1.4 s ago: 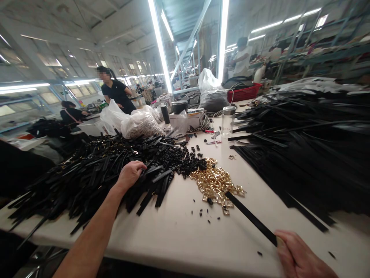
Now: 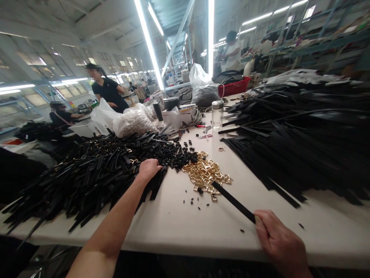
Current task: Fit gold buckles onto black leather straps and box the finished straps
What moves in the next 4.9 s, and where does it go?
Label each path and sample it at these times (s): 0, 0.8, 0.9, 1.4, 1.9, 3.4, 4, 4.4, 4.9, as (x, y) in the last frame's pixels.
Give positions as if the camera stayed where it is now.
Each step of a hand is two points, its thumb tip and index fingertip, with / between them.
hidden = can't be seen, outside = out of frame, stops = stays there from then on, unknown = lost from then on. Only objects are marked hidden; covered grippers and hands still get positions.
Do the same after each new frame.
black leather strap: (237, 205) (240, 201) (244, 203) (201, 234) (201, 239) (203, 240) (209, 261) (211, 251) (235, 247)
left hand: (161, 167)/(159, 169) (132, 162)/(129, 163) (137, 170)/(137, 169) (180, 211)/(179, 208) (189, 224)/(183, 224) (190, 233)/(187, 225) (194, 235)/(193, 224) (206, 250)/(202, 248) (205, 223)/(209, 223)
right hand: (258, 219)/(254, 215) (259, 217)/(256, 212) (260, 217)/(256, 216) (223, 240)/(223, 259) (199, 243)/(199, 235) (212, 242)/(212, 254) (207, 254)/(205, 271) (213, 253)/(206, 251) (228, 243)/(229, 248)

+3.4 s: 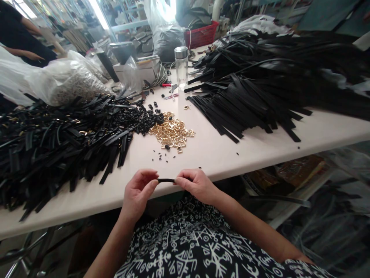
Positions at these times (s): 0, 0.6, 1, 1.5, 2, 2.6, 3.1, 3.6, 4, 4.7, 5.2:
black leather strap: (168, 181) (174, 192) (176, 185) (194, 178) (213, 162) (213, 163) (212, 162) (212, 162) (208, 162) (171, 162) (173, 166)
small black keeper loop: hidden hidden hidden hidden hidden hidden hidden (144, 129) (144, 132) (158, 157) (162, 162)
left hand: (156, 178)/(153, 174) (161, 179)/(161, 173) (171, 186)/(168, 186) (170, 169)/(173, 168) (149, 136)/(149, 136) (171, 128)/(174, 124) (175, 128)/(177, 126) (145, 133)/(146, 134) (144, 133)/(142, 135) (156, 157)/(154, 158) (160, 165)/(158, 168)
right hand: (175, 179)/(176, 187) (171, 188)/(171, 199) (177, 186)/(172, 187) (189, 177)/(190, 180) (207, 160)/(207, 162) (206, 161)/(206, 162) (206, 161)/(205, 161) (206, 161)/(206, 162) (201, 160)/(200, 162) (164, 161)/(169, 163) (166, 165)/(168, 166)

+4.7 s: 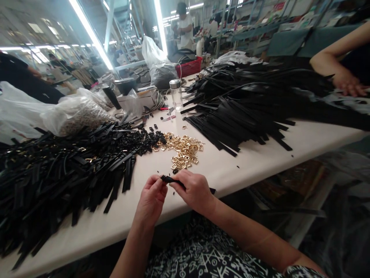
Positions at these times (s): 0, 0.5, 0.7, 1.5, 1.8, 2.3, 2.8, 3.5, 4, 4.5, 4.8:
black leather strap: (176, 182) (179, 187) (179, 189) (190, 200) (200, 174) (199, 173) (200, 173) (197, 171) (182, 176) (185, 179) (185, 178)
gold buckle: hidden hidden hidden hidden hidden hidden (176, 163) (172, 172) (176, 183) (179, 183) (180, 182)
small black keeper loop: (175, 171) (175, 171) (175, 171) (175, 171) (176, 172) (167, 166) (166, 165) stops
small black keeper loop: (164, 178) (168, 184) (168, 185) hidden hidden hidden hidden hidden hidden hidden hidden
left hand: (162, 179)/(160, 180) (167, 187)/(165, 190) (167, 188)/(164, 188) (178, 197)/(175, 200) (177, 176)/(179, 171) (170, 167)/(169, 166) (176, 168)/(175, 167) (175, 172)/(170, 174) (178, 184)/(174, 186) (178, 188)/(178, 184) (179, 184)/(179, 183)
right hand: (170, 183)/(174, 184) (172, 186)/(174, 187) (172, 189)/(175, 190) (187, 204)/(191, 209) (198, 178)/(201, 186) (198, 178)/(201, 186) (199, 178)/(202, 185) (194, 176)/(196, 182) (177, 184)/(180, 185) (182, 185)/(185, 187) (183, 183)/(185, 185)

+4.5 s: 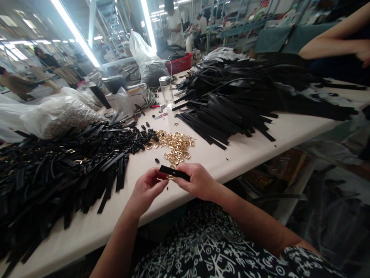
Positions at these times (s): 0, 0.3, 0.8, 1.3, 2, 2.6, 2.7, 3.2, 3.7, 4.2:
black leather strap: (176, 173) (176, 172) (176, 177) (177, 177) (168, 181) (170, 182) (170, 181) (167, 178) (170, 181) (177, 185)
gold buckle: (171, 177) (171, 176) (169, 171) (174, 174) (172, 183) (165, 180) (165, 179) (171, 179) (170, 183) (171, 187)
left hand: (169, 181)/(169, 177) (170, 178)/(170, 177) (164, 170)/(162, 169) (173, 178)/(170, 173) (170, 183)/(166, 181) (164, 179)/(162, 181) (164, 178)/(162, 180) (170, 180)/(169, 179) (168, 180)/(165, 181) (169, 187)/(170, 182)
right hand: (173, 179)/(176, 180) (174, 176)/(176, 178) (178, 180)/(171, 177) (176, 180)/(175, 186) (169, 189)/(178, 196) (173, 188)/(176, 194) (174, 187)/(177, 193) (173, 184)/(177, 191) (172, 186)/(178, 194) (174, 188)/(179, 197)

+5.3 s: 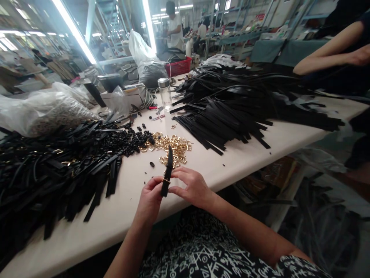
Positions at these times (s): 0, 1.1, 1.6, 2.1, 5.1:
black leather strap: (168, 171) (170, 159) (160, 162) (157, 173) (141, 215)
gold buckle: (166, 181) (174, 173) (166, 177) (166, 188) hidden
small black keeper loop: (152, 164) (153, 166) (160, 177) (162, 182) hidden
left hand: (166, 183)/(164, 181) (155, 166)/(157, 164) (161, 177)/(158, 175) (163, 191)/(163, 188) (158, 215)/(171, 201)
right hand: (170, 186)/(169, 178) (174, 175)/(175, 177) (166, 181)/(168, 183) (167, 192)/(169, 196) (166, 212)/(158, 209)

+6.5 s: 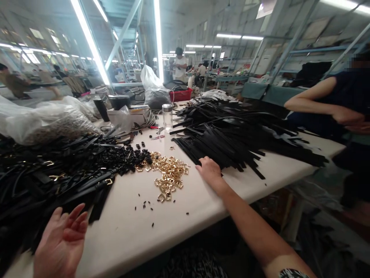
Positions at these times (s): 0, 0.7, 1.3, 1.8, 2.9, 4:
black leather strap: (188, 153) (175, 185) (145, 227) (153, 229) (158, 231) (157, 236)
right hand: (197, 166)/(199, 163) (180, 188)/(178, 196) (151, 233)/(147, 229) (150, 233)/(149, 232) (157, 238)/(154, 231) (161, 237)/(163, 247)

